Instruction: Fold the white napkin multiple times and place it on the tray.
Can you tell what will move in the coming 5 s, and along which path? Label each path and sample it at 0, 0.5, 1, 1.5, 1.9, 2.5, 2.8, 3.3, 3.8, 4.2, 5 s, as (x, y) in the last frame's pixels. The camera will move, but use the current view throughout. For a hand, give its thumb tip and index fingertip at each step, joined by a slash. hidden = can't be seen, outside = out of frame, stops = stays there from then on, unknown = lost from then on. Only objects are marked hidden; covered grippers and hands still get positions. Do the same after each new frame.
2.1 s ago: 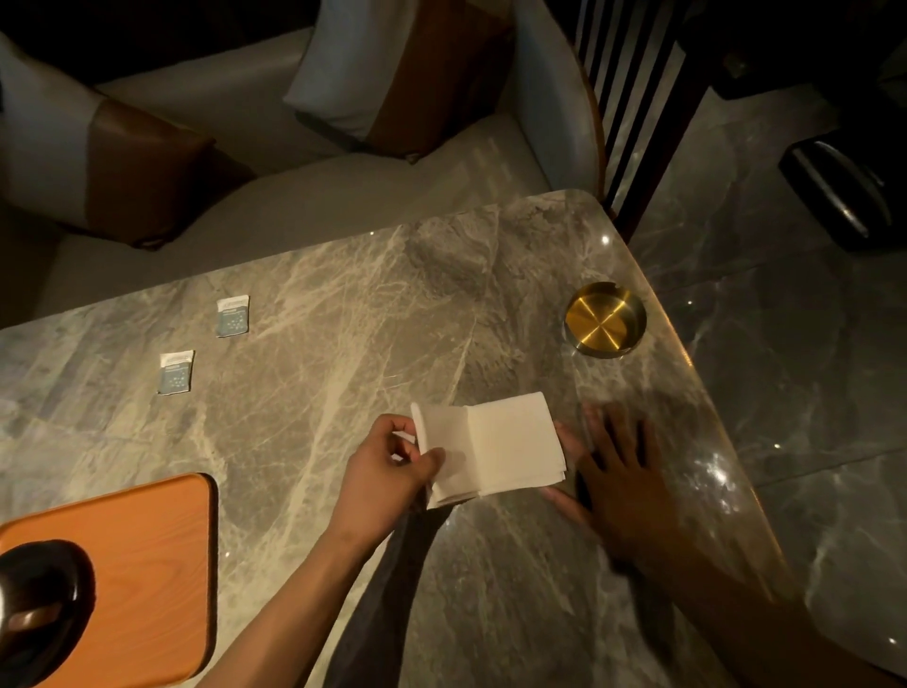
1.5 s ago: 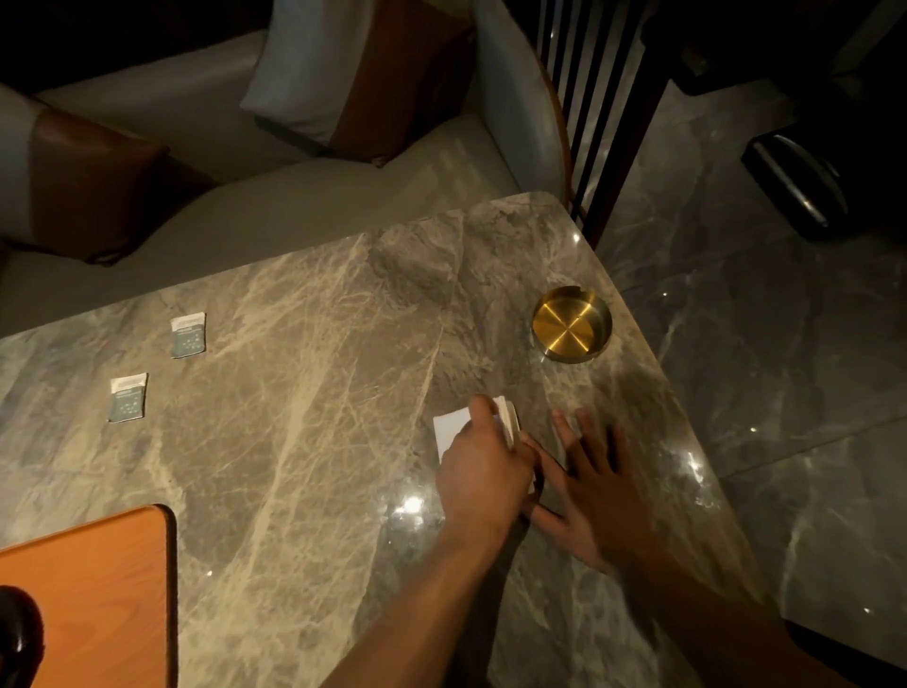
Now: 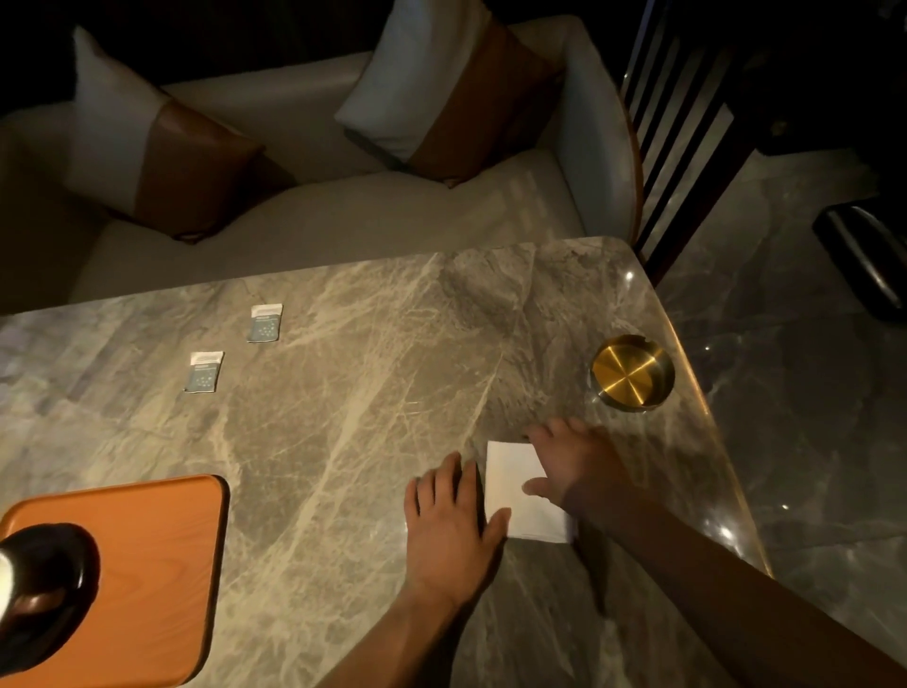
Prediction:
white napkin: (527, 492) (524, 520) (397, 537) (151, 616) (54, 643) (78, 632) (118, 631) (149, 625) (155, 624) (145, 630) (152, 625)
left hand: (506, 507)/(473, 464) (503, 543)/(482, 515) (359, 554)/(364, 518) (65, 575)/(108, 587) outside/(4, 618) (45, 617)/(53, 595) (95, 646)/(91, 597) (134, 635)/(136, 584) (131, 642)/(122, 582) (118, 665)/(123, 607) (110, 668)/(125, 611)
right hand: (520, 480)/(528, 432) (500, 502)/(492, 465) (398, 488)/(400, 476) (188, 553)/(202, 547) (92, 586)/(97, 579) (87, 671)/(114, 589) (129, 656)/(151, 585) (152, 662)/(176, 584) outside/(190, 620) (130, 681)/(196, 601) (128, 687)/(205, 600)

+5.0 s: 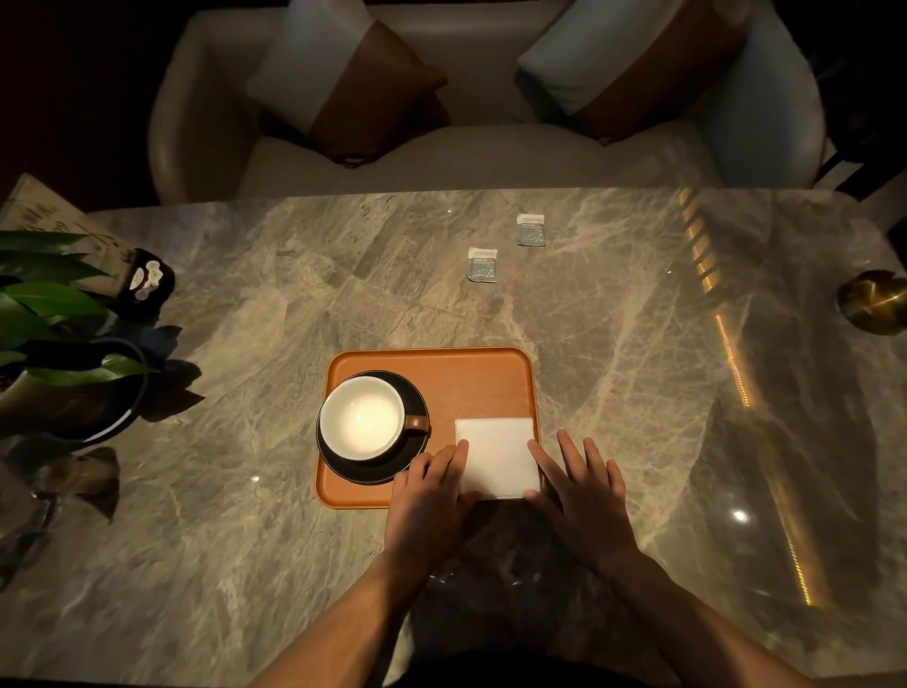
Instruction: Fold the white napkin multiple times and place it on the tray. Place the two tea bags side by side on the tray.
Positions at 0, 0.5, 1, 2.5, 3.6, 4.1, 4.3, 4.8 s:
gray and white tea bag: (482, 265) (482, 265) (482, 265) (484, 269) (483, 266) (464, 291) (461, 303) (463, 353)
gray and white tea bag: (530, 230) (530, 230) (530, 230) (528, 231) (534, 240) (534, 280) (533, 296) (524, 361)
left hand: (472, 484)/(457, 448) (475, 495)/(456, 450) (471, 448)/(463, 437) (482, 272)/(480, 244) (472, 270)/(482, 258) (459, 290)/(459, 288) (458, 301)/(457, 301) (457, 348)/(460, 347)
right hand: (529, 488)/(537, 443) (527, 490)/(536, 448) (537, 429)/(540, 415) (534, 231)/(537, 211) (536, 243)/(541, 235) (535, 282)/(541, 271) (534, 295)/(536, 287) (526, 357)/(524, 354)

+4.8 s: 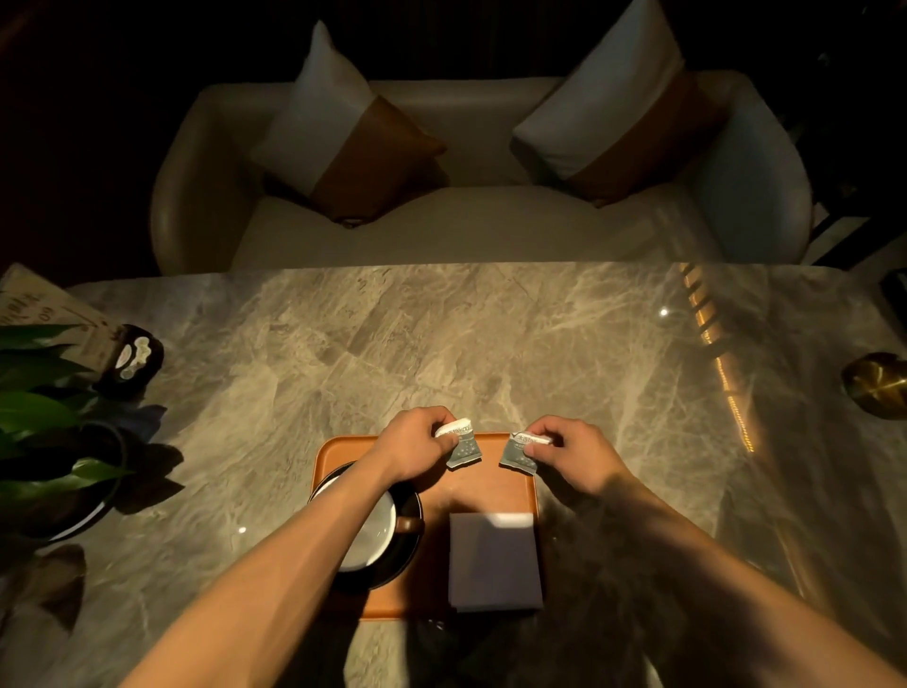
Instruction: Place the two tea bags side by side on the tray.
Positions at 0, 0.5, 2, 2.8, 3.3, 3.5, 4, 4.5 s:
gray and white tea bag: (459, 443) (462, 463) (469, 462) stops
gray and white tea bag: (523, 452) (509, 469) (503, 464) stops
left hand: (453, 438)/(456, 436) (456, 458)/(459, 454) (467, 485)/(455, 443) (473, 489)/(460, 448) stops
right hand: (525, 449)/(523, 446) (508, 461)/(505, 454) (501, 484)/(510, 451) (502, 504)/(514, 452) (506, 502)/(513, 457) (506, 497)/(514, 456) stops

